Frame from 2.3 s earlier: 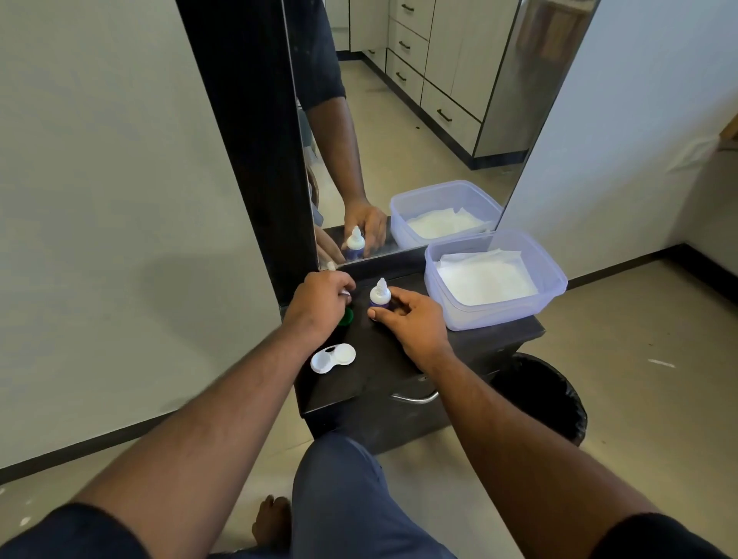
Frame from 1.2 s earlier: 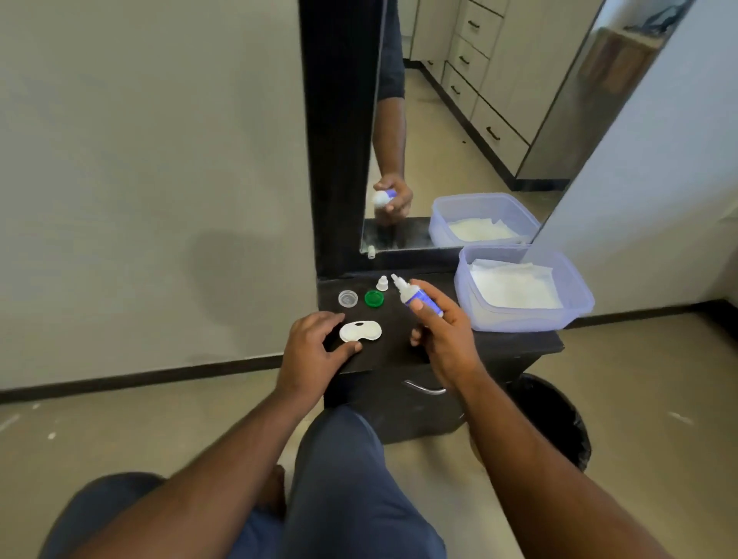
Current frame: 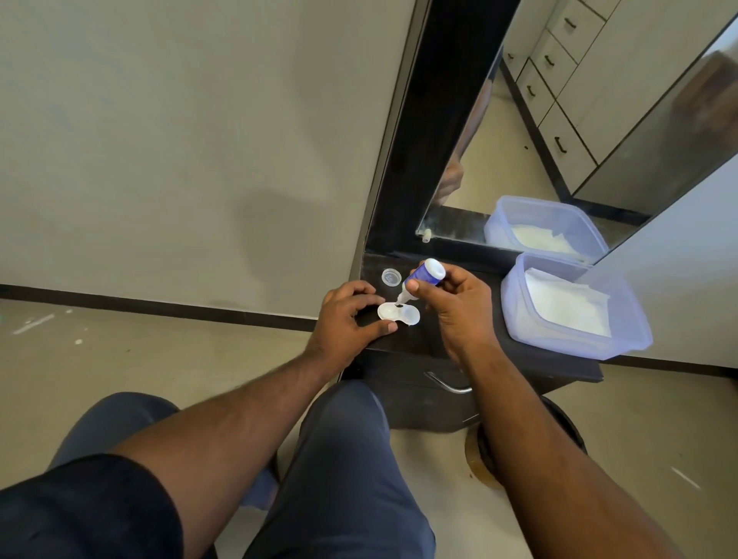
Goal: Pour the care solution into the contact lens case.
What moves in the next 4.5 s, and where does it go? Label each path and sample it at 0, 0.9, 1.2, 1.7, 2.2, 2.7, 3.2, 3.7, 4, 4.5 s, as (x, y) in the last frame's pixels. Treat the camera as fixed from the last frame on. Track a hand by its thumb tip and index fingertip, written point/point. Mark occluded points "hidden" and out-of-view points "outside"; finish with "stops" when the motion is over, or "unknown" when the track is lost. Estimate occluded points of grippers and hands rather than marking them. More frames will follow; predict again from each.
small white solution bottle with blue label: (422, 279) (418, 287) (421, 286) (428, 272) (410, 285) (422, 276) (418, 281) (419, 283) (424, 280) (471, 275)
right hand: (409, 285)/(420, 266) (401, 296)/(413, 280) (405, 293)/(415, 278) (414, 275)/(426, 259) (394, 293)/(407, 273) (408, 280)/(417, 268) (405, 285)/(413, 273) (405, 287)/(415, 276) (414, 285)/(421, 274) (471, 270)/(471, 267)

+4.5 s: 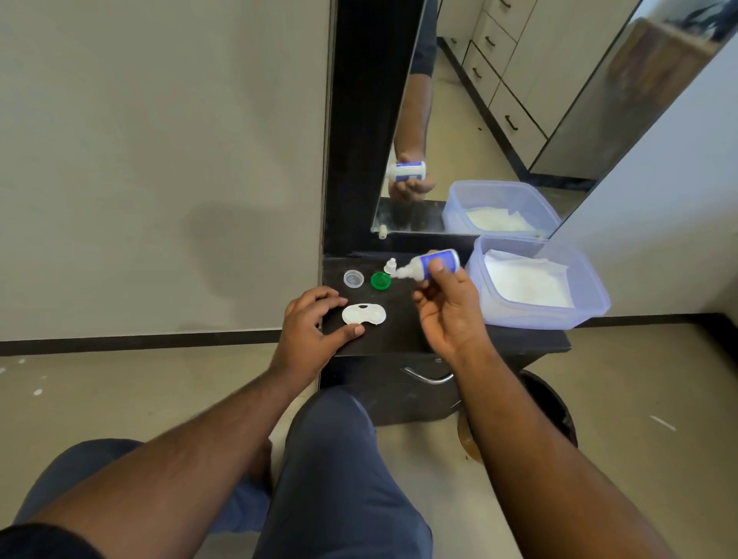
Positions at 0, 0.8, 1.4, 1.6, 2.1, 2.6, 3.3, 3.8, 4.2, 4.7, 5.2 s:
small white solution bottle with blue label: (429, 266) (407, 291) (408, 290) (415, 285) (409, 288) (407, 290) (416, 284) (409, 290) (409, 290) (428, 281) (432, 275)
left hand: (360, 325)/(346, 298) (360, 326)/(350, 301) (359, 326)/(349, 301) (360, 326)/(349, 300) (360, 325)/(348, 300) (360, 326)/(348, 301) (360, 326)/(348, 300) (361, 327)/(348, 302) (361, 326)/(349, 301) (356, 323)/(345, 298) (392, 255)/(389, 242)
right hand: (429, 261)/(428, 258) (399, 293)/(400, 282) (402, 290)/(403, 280) (410, 282)/(411, 279) (404, 287)/(402, 281) (401, 289)/(401, 280) (413, 280)/(411, 278) (402, 289)/(401, 283) (403, 288)/(402, 282) (432, 273)/(427, 278) (422, 286)/(432, 268)

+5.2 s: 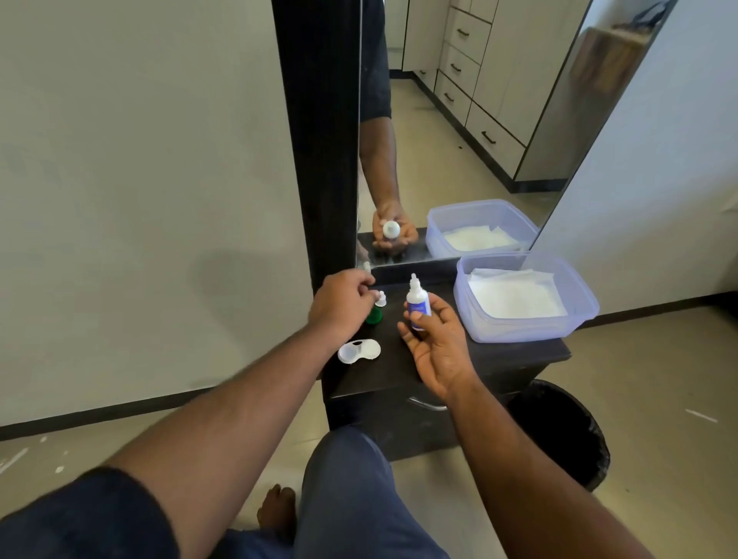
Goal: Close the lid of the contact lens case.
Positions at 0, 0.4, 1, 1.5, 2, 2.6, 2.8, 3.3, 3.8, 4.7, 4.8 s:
small white solution bottle with blue label: (417, 303) (417, 305) (404, 311) (401, 311) (403, 306) (406, 308) (405, 310) (400, 312) (394, 317) (407, 305) (407, 305)
small white bottle cap: (381, 299) (386, 295) (396, 289) (393, 290) (398, 284) (400, 282) (401, 283) (409, 286) (401, 293) (411, 288) (411, 288)
left hand: (377, 290)/(373, 277) (393, 285)/(396, 273) (409, 273)/(397, 277) (406, 275)/(395, 278) (371, 276)/(371, 264) (404, 281)/(401, 273) (401, 283)/(407, 275) (412, 285)/(413, 279) (408, 297)/(414, 291) (364, 319)/(349, 311) (359, 305)/(341, 304)
right hand: (410, 315)/(418, 296) (405, 321)/(417, 300) (391, 325)/(401, 299) (389, 325)/(399, 299) (392, 320)/(401, 296) (397, 318)/(402, 294) (398, 316)/(395, 298) (394, 321)/(392, 305) (388, 329)/(390, 306) (405, 331)/(413, 319) (395, 345)/(398, 329)

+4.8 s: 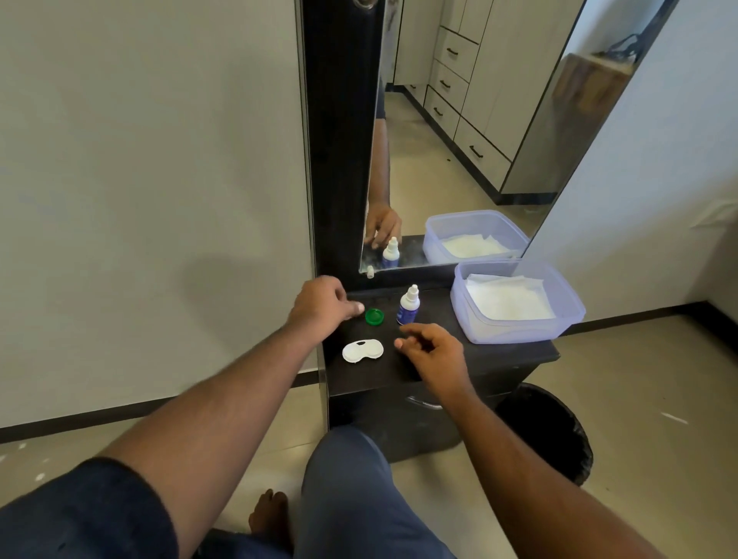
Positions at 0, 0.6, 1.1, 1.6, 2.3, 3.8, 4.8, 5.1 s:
green lens case lid: (374, 316) (374, 316) (374, 316) (374, 316) (374, 316) (397, 343) (382, 342) (375, 342)
left hand: (363, 307)/(346, 306) (356, 346)/(343, 343) (364, 357)/(359, 336) (341, 357)/(362, 336) (360, 357)/(357, 322) (365, 358)/(360, 338) stops
right hand: (398, 345)/(400, 330) (373, 359)/(372, 331) (374, 358)/(372, 336) (373, 357)/(372, 336) (373, 358)/(372, 338) (395, 354)/(400, 351) (385, 354)/(378, 330) (380, 352)/(371, 332)

